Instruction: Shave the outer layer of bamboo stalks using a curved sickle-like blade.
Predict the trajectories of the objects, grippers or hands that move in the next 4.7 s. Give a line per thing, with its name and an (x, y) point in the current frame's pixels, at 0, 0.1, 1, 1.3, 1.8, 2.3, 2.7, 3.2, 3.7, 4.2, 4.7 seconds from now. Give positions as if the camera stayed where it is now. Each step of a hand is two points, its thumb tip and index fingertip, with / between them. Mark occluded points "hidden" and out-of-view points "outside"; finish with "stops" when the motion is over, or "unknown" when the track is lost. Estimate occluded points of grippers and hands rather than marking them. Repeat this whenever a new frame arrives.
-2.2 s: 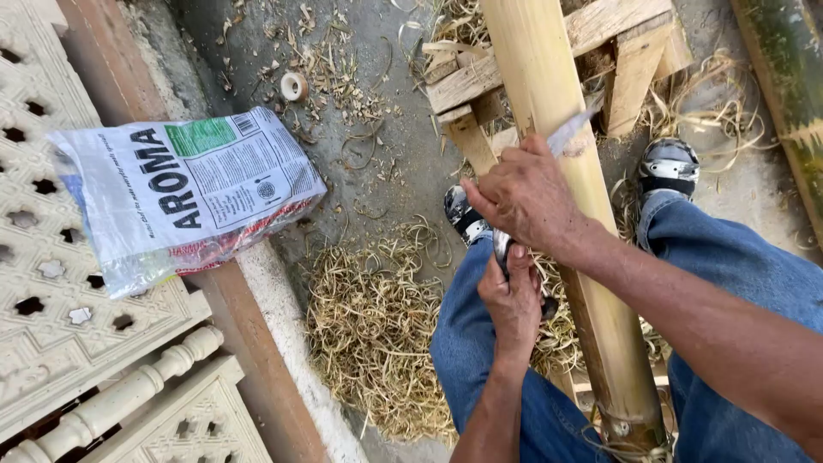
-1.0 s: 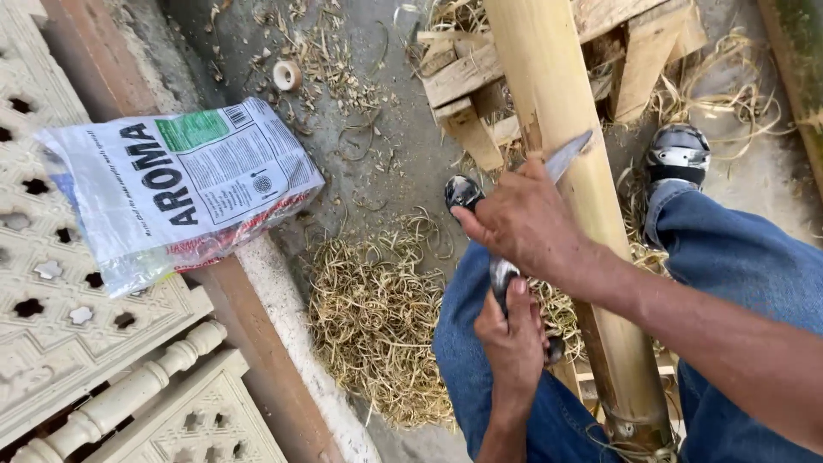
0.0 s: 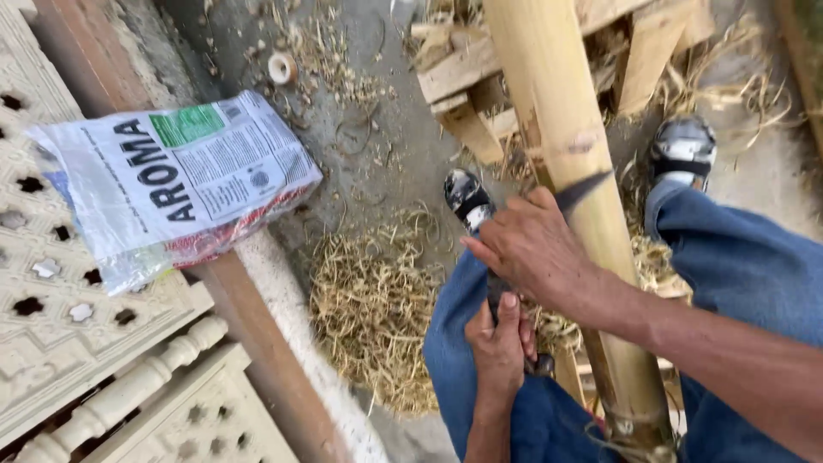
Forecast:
curved sickle with wooden handle: (503, 273) (498, 256) (507, 231) (502, 256) (510, 230) (500, 251) (495, 257) (498, 248) (492, 312) (494, 269) (491, 256)
left hand: (510, 288)/(520, 304) (510, 276)/(520, 291) (514, 258)/(521, 269) (507, 297)/(516, 315) (519, 262)/(523, 275) (503, 280)/(515, 298) (505, 290)/(514, 308) (506, 278)/(515, 295) (496, 340)/(508, 363) (506, 300)/(515, 314) (499, 287)/(511, 303)
right hand: (468, 245)/(502, 254) (459, 238)/(495, 242) (460, 198)/(509, 210) (474, 222)/(507, 230) (466, 199)/(512, 208) (459, 217)/(503, 230) (458, 218)/(500, 231) (456, 219)/(499, 230) (460, 288)/(493, 288) (452, 252)/(490, 251) (449, 233)/(498, 239)

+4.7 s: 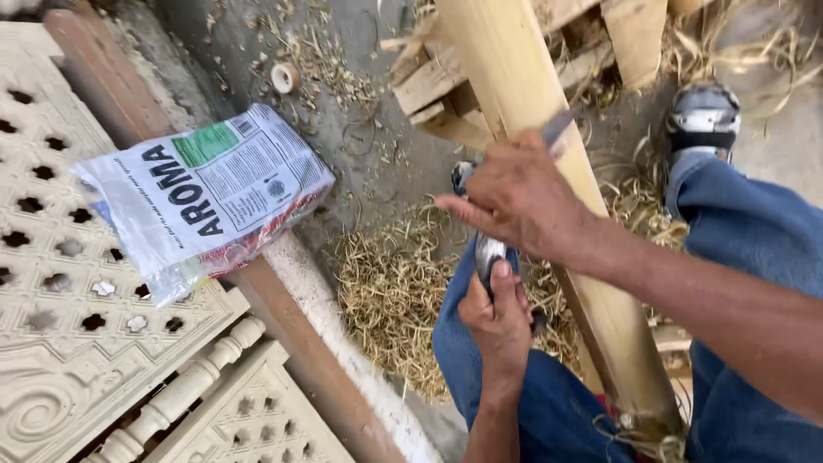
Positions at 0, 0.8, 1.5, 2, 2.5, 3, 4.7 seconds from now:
curved sickle with wooden handle: (491, 234) (473, 293) (380, 355) (419, 313) (445, 284) (432, 310) (561, 60)
partly shaved pale bamboo stalk: (556, 174) (556, 174) (594, 156) (575, 168) (580, 142) (580, 170) (566, 154)
left hand: (500, 264)/(515, 279) (476, 325)/(495, 341) (418, 390)/(430, 383) (471, 352)/(463, 346) (483, 330)/(470, 334) (467, 330)/(455, 330) (523, 121)/(516, 126)
right hand: (446, 214)/(497, 216) (444, 282)/(476, 272) (556, 157)/(617, 65) (568, 251)/(643, 188) (587, 246)/(658, 208) (580, 249)/(641, 214) (643, 0)/outside

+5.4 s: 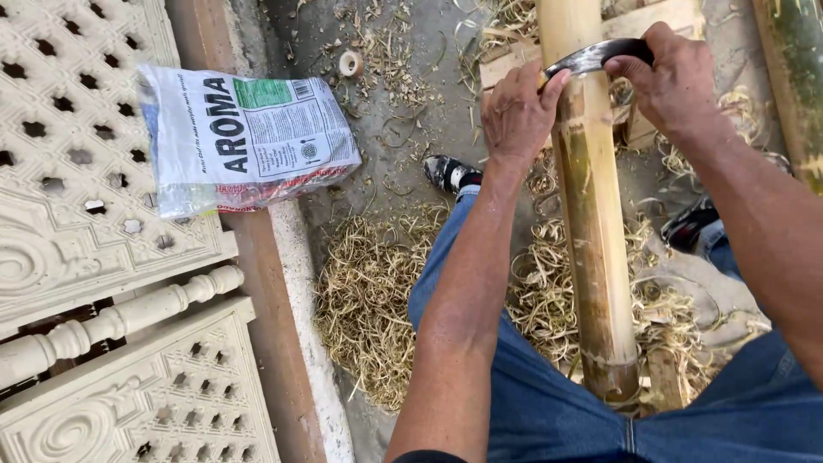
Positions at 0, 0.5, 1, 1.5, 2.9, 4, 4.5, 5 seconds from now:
curved sickle with wooden handle: (583, 59) (609, 127) (614, 308) (589, 28) (586, 125) (602, 230) (580, 163) (563, 39)
left hand: (572, 70)/(540, 69) (591, 141)/(559, 148) (599, 316)/(572, 311) (568, 47)/(544, 46) (564, 141)/(547, 141) (583, 240)/(565, 246) (563, 179)/(544, 170) (551, 55)/(531, 49)
right hand: (607, 64)/(629, 59) (628, 134)/(657, 136) (648, 321)/(657, 326) (618, 32)/(631, 14) (613, 118)/(616, 120) (635, 235)/(649, 242) (612, 161)/(626, 165) (601, 34)/(606, 30)

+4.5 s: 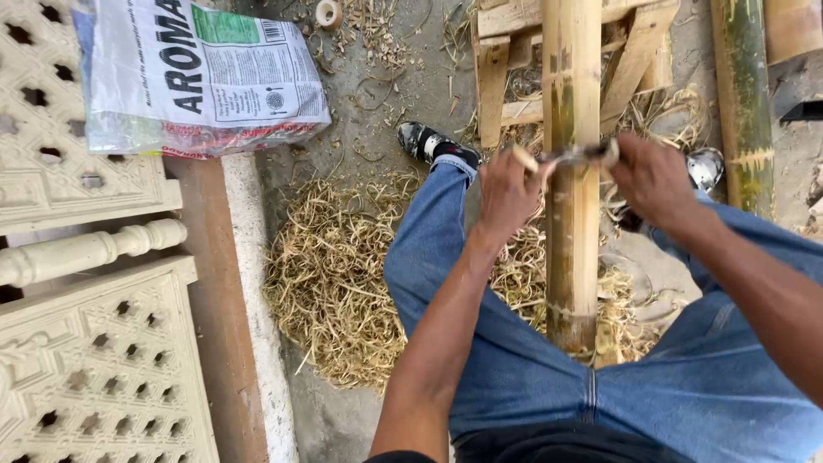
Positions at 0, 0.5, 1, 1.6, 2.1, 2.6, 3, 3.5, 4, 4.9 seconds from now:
curved sickle with wooden handle: (570, 156) (563, 29) (577, 156) (568, 188) (569, 64) (583, 216) (571, 287) (571, 53) (582, 205) (432, 199)
left hand: (553, 169)/(533, 161) (550, 45)/(529, 39) (560, 166)/(540, 167) (549, 198)/(533, 199) (553, 82)/(531, 90) (569, 229)/(547, 227) (556, 296)/(536, 292) (557, 70)/(531, 73) (569, 215)/(545, 218) (431, 252)/(434, 257)
right hand: (602, 154)/(613, 161) (601, 26)/(605, 24) (607, 151)/(621, 157) (593, 192)/(614, 196) (596, 68)/(612, 62) (604, 221)/(629, 225) (594, 290)/(603, 285) (597, 55)/(611, 40) (605, 209)/(622, 211) (544, 259)/(604, 236)

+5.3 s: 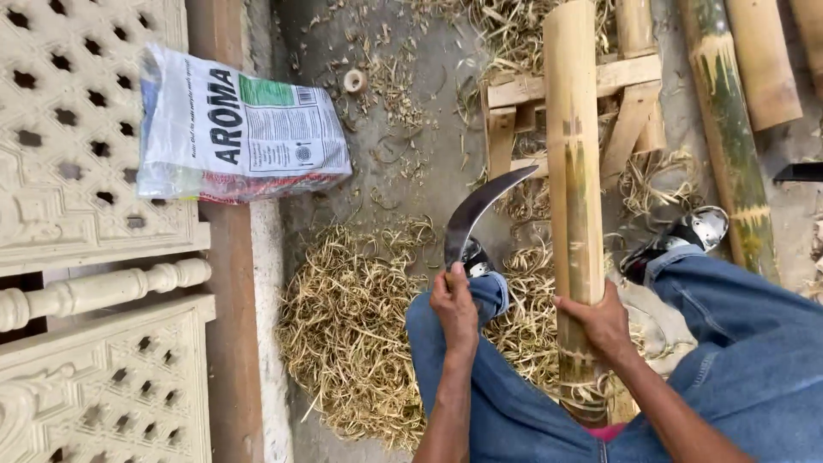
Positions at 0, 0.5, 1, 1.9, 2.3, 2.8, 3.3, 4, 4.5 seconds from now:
curved sickle with wooden handle: (463, 221) (579, 160) (573, 48) (613, 301) (601, 204) (601, 187) (600, 170) (604, 335) (606, 341)
partly shaved pale bamboo stalk: (575, 199) (582, 178) stops
left hand: (457, 264)/(462, 273) (557, 172)/(542, 183) (560, 62)/(532, 66) (609, 313)/(583, 302) (587, 222)/(563, 219) (567, 69)/(544, 68) (583, 185)/(560, 183) (584, 339)/(568, 321) (595, 351)/(574, 345)
right hand: (555, 299)/(588, 271) (617, 156)/(633, 135) (604, 53)/(604, 55) (642, 308)/(658, 307) (625, 211)/(645, 209) (630, 84)/(632, 91) (624, 170)/(631, 168) (627, 331)/(631, 313) (626, 347)/(633, 339)

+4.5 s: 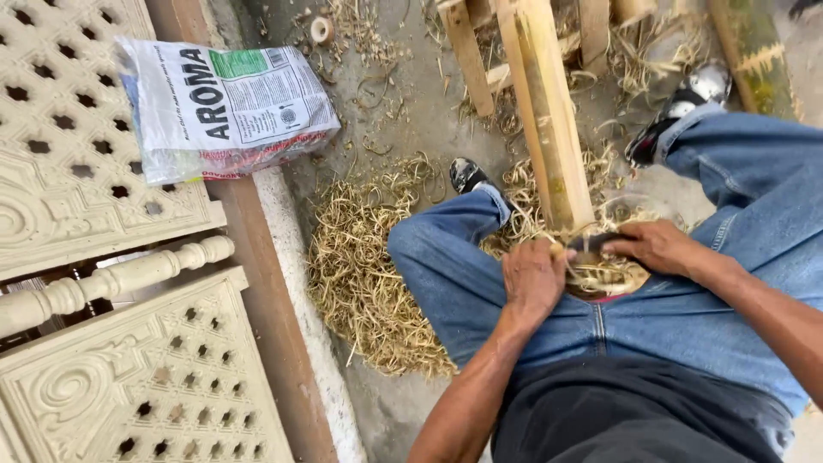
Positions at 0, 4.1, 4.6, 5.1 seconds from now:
curved sickle with wooden handle: (585, 243) (423, 162) (423, 162) (380, 174)
left hand: (569, 250)/(551, 250) (430, 209)/(417, 213) (432, 211)/(417, 215) (411, 194)/(405, 207)

